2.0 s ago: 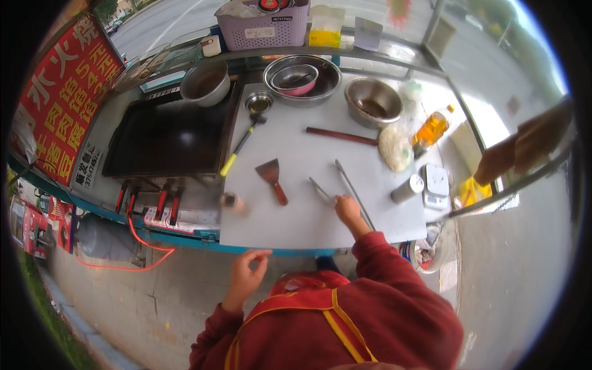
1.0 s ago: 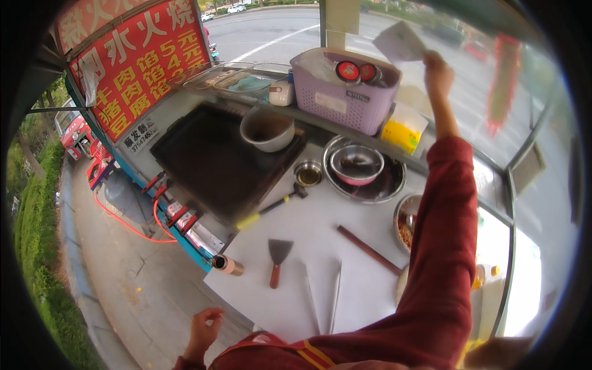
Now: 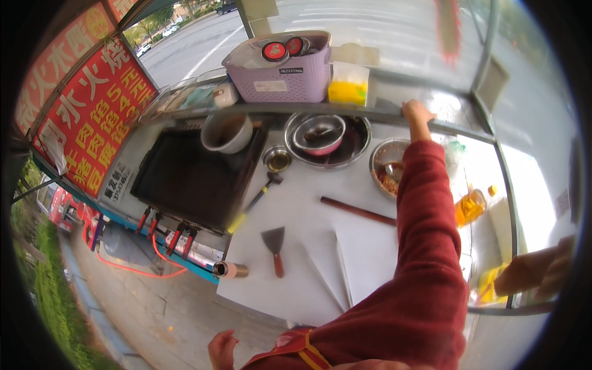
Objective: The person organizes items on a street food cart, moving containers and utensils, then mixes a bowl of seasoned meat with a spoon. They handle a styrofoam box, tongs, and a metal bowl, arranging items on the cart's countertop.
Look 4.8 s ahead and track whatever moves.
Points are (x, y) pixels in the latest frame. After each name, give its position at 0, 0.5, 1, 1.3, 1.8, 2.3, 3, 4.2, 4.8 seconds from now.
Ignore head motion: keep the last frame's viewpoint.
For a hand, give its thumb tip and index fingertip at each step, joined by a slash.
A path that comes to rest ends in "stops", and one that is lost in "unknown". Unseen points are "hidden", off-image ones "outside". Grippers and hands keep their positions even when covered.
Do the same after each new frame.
white styrofoam box: (525, 190) (525, 190) (525, 190) (525, 190) (525, 190) (525, 190) (525, 190) (525, 190) (517, 212)
small metal spatula with wooden handle: (396, 95) (395, 86) (365, 61) (360, 64) hidden hidden hidden hidden hidden
left hand: (233, 339)/(233, 332) (233, 336)/(233, 330) (235, 340)/(227, 328) (234, 327)/(231, 320) (229, 326)/(230, 321) (254, 332)/(263, 331) outside (540, 257)/(542, 242) (517, 238)/(508, 238)
right hand: (404, 108)/(412, 106) (403, 90)/(410, 96) (369, 71)/(369, 67) (359, 69)/(362, 64) (323, 69)/(333, 72) (293, 335)/(284, 313) outside (528, 302)/(526, 297) (529, 213)/(524, 213)

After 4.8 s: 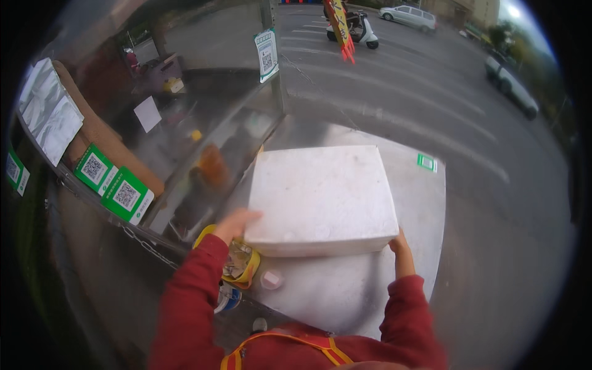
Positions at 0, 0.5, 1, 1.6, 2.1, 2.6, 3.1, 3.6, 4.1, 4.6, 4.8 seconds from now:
white styrofoam box: (322, 199) (318, 196) (367, 211) (204, 344) (117, 330) (70, 295) (71, 241) (83, 170) (117, 110) (187, 71) (203, 69)
left hand: (261, 211)/(263, 213) (263, 208)/(264, 210) (285, 253)/(274, 241) outside/(146, 369) (85, 352)/(88, 345) unknown
right hand: (388, 222)/(382, 222) (384, 197)/(376, 199) (427, 218)/(416, 220) (345, 348)/(332, 340) (206, 355)/(202, 347) (99, 293)/(100, 298) (91, 254)/(92, 257) (108, 198)/(110, 196) (144, 128)/(153, 126) (237, 76)/(242, 80) (256, 71)/(260, 76)

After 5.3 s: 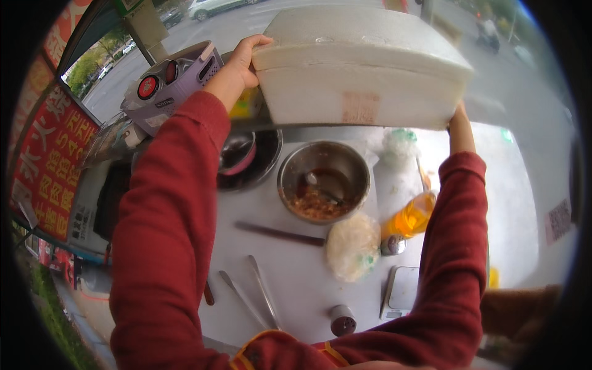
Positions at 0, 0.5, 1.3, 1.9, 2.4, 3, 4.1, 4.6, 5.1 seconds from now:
yellow plastic tub with banknotes: (493, 277) (493, 277) (493, 277) (472, 286) (468, 322) outside (345, 348) stops
left hand: (269, 35)/(275, 42) (197, 133)/(271, 113) outside outside outside outside outside outside outside
right hand: (453, 76)/(439, 79) (432, 206)/(429, 183) outside (453, 309)/(464, 301) (459, 342)/(462, 340) outside (439, 357)/(448, 333) unknown

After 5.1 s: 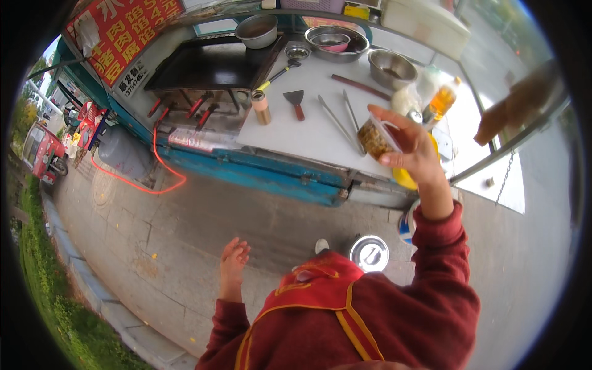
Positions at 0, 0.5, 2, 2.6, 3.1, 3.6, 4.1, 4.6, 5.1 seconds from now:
clear plastic cup of brown food: (378, 138) (360, 41) hidden hidden (376, 10) hidden hidden hidden hidden
left hand: (239, 249)/(237, 239) (246, 199)/(241, 193) (246, 179)/(234, 173) (250, 176)/(240, 168) (260, 175)/(259, 164) (312, 234)/(319, 221) (448, 280)/(439, 282) (450, 271)/(451, 267) (447, 258)/(445, 253)
right hand: (378, 163)/(373, 111) (354, 59)/(357, 45) (371, 13)/(373, 12) (374, 27)/(375, 27) (354, 127)/(347, 117) (386, 279)/(388, 263) (453, 326)/(461, 315) (507, 227)/(508, 221) (483, 188)/(485, 171)

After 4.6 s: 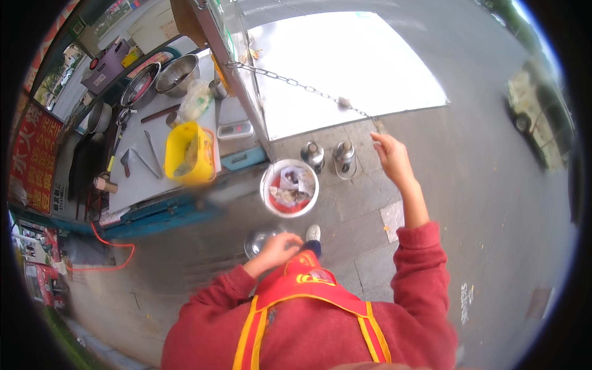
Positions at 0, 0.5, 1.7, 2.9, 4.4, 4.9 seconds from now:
small clear lidded jar: (343, 104) (344, 100) (157, 294) (94, 181) hidden hidden
left hand: (297, 248)/(299, 241) (280, 235)/(277, 229) (225, 358)/(219, 353) (113, 288)/(111, 283) (100, 235)/(99, 233) (118, 246)/(118, 238)
right hand: (377, 146)/(373, 137) (347, 111)/(339, 90) (188, 298)/(144, 260) (103, 190)/(98, 166) (138, 56)/(131, 44) (124, 196)/(121, 192)

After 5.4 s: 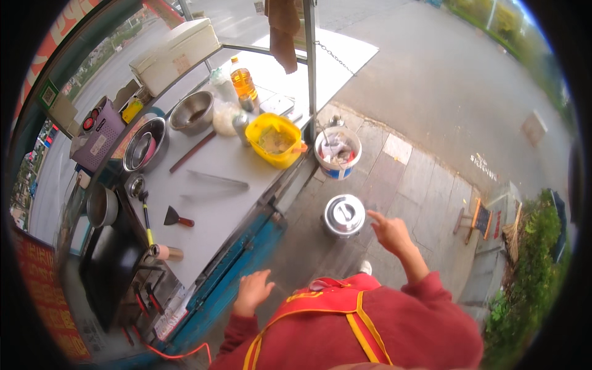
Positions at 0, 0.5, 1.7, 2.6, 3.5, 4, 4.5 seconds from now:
hinged metal side panel: (333, 60) (333, 60) (333, 60) (314, 44) (305, 13) (283, 20) (274, 4)
left hand: (272, 285)/(268, 271) (430, 206)/(424, 212) (335, 103)/(324, 96) (343, 107)/(327, 101) outside outside outside
right hand: (375, 226)/(371, 214) (483, 214)/(480, 206) (370, 67)/(372, 70) (373, 43)/(368, 44) outside outside (301, 10)/(310, 3)

